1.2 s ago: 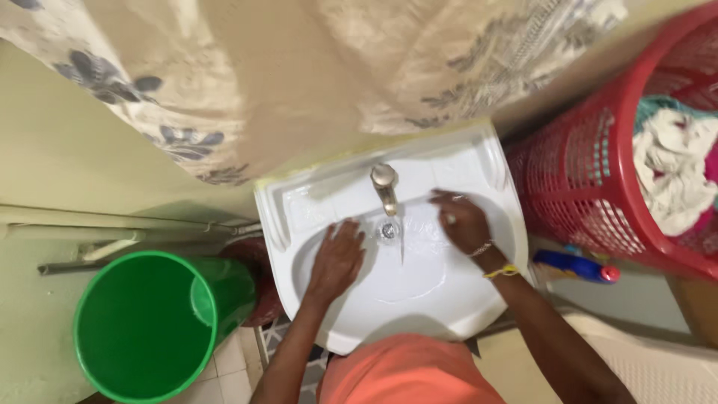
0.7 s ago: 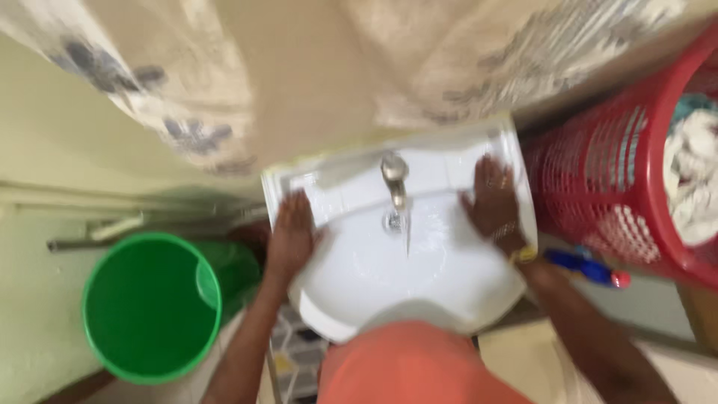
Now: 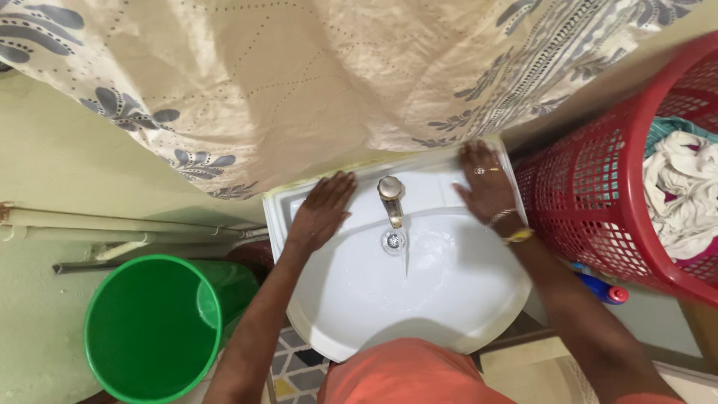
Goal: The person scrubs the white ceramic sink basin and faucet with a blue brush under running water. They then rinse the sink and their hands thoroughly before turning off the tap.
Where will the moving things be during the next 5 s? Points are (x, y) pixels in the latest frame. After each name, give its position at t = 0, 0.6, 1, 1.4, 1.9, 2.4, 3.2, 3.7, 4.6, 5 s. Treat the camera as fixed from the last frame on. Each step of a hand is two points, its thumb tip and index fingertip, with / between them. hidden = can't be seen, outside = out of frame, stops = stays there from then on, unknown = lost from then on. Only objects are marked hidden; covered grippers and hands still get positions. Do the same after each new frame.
left hand: (351, 212)/(353, 178) (369, 224)/(351, 195) (385, 217)/(375, 183) (369, 255)/(373, 250) (294, 199)/(273, 193) (353, 231)/(323, 206) (361, 237)/(362, 206) (358, 246)/(348, 214) (383, 245)/(392, 248) (403, 228)/(419, 231)
right hand: (450, 185)/(457, 147) (450, 196)/(460, 162) (416, 209)/(412, 173) (451, 234)/(431, 225) (480, 152)/(477, 152) (428, 212)/(417, 192) (438, 202)/(434, 174) (429, 223)/(428, 195) (406, 250)/(400, 252) (416, 231)/(408, 234)

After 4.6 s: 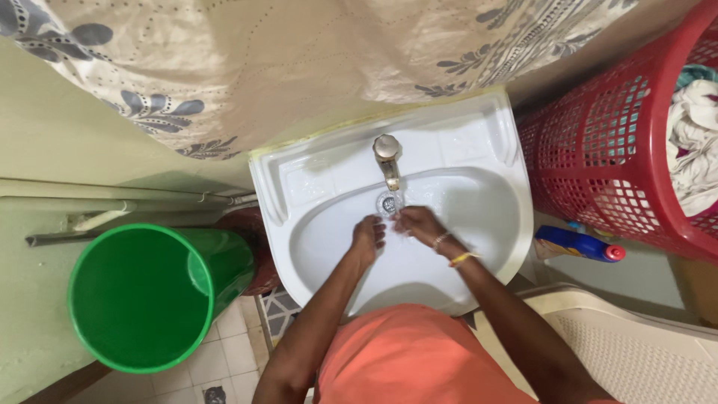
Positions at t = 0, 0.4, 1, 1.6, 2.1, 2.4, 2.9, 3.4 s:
left hand: (375, 215)/(385, 218) (396, 196)/(412, 199) (399, 216)/(401, 213) (403, 264)/(401, 235) (402, 265)/(400, 238) (403, 268)/(401, 240) (402, 268)/(402, 241) (402, 271)/(406, 250)
right hand: (400, 218)/(394, 220) (410, 199)/(402, 202) (438, 206)/(433, 202) (409, 146)/(384, 142) (383, 137)/(415, 130) (388, 152)/(390, 125) (379, 142)/(395, 133) (378, 140)/(396, 136)

